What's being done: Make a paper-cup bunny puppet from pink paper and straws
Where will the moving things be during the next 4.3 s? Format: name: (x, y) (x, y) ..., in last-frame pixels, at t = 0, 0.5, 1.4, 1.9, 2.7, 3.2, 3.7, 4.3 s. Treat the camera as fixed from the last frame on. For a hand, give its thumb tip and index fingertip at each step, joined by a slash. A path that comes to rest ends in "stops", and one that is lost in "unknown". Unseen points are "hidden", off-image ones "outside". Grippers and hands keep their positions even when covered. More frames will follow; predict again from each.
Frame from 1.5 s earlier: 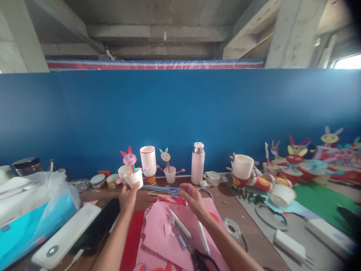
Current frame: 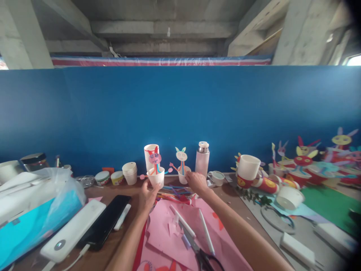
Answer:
paper cup with pink bunny puppet: (156, 173) (167, 170) (167, 170) (168, 171) (170, 171) stops
left hand: (159, 183)/(155, 178) (169, 179)/(165, 175) (169, 179)/(165, 177) (167, 180)/(165, 179) (167, 180)/(165, 178) (169, 179)/(167, 177) (169, 184)/(167, 182) (165, 178)/(164, 179)

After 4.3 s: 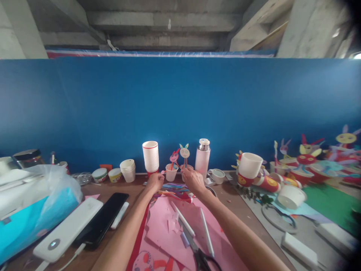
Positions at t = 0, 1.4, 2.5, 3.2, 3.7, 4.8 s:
left hand: (164, 175)/(163, 177) (177, 189)/(177, 185) (181, 197)/(179, 195) (179, 195)/(180, 187) (173, 191)/(175, 187) (155, 204)/(159, 204)
right hand: (184, 173)/(181, 171) outside/(163, 251) outside/(161, 250) outside/(161, 252) (165, 268)/(162, 239) (168, 267)/(163, 239)

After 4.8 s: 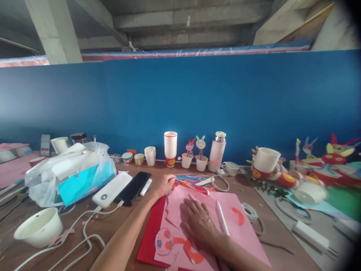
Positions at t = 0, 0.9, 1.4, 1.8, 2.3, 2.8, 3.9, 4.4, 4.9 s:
left hand: (175, 179)/(178, 181) (168, 172)/(170, 172) (163, 175)/(165, 173) (199, 194)/(201, 191) (195, 193)/(197, 197) (186, 188)/(190, 192) (180, 187)/(181, 194) (175, 183)/(176, 191) unknown
right hand: (186, 225)/(181, 206) (185, 225)/(181, 207) (188, 223)/(183, 204) (168, 204)/(166, 196) (145, 188)/(139, 186) (150, 184)/(143, 182) (169, 183)/(166, 182) (195, 187)/(196, 190) (203, 182)/(200, 185)

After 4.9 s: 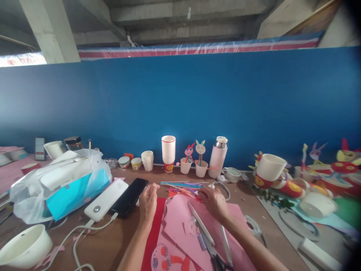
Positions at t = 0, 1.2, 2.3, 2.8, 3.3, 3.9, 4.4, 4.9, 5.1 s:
right hand: (202, 193)/(200, 195) (194, 206)/(190, 203) (190, 204)/(187, 208) (193, 198)/(190, 201) (203, 199)/(199, 196) (204, 199)/(200, 198) (206, 207)/(197, 203) unknown

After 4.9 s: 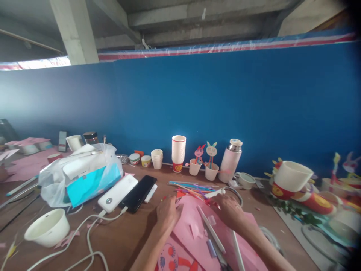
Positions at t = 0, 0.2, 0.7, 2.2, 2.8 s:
cut pink paper sheet: (192, 229) (192, 229) (192, 229) (189, 245) (188, 246)
left hand: (181, 205)/(177, 204) (181, 206)/(178, 205) (174, 211)/(177, 211) (175, 206)/(172, 212) (170, 197)/(169, 201)

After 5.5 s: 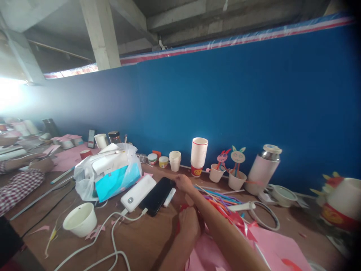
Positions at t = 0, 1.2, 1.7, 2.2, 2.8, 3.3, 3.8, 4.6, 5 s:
thin white tape roll: hidden hidden hidden (210, 221) (213, 215) (221, 211) (224, 214) (222, 219) (221, 214)
left hand: (198, 213)/(199, 213) (198, 213)/(199, 213) (198, 214)/(199, 212) (199, 212)/(199, 214) (203, 206)/(203, 210) (208, 204)/(210, 210) (216, 212)/(215, 218) (212, 208)/(214, 228) (209, 204)/(213, 220)

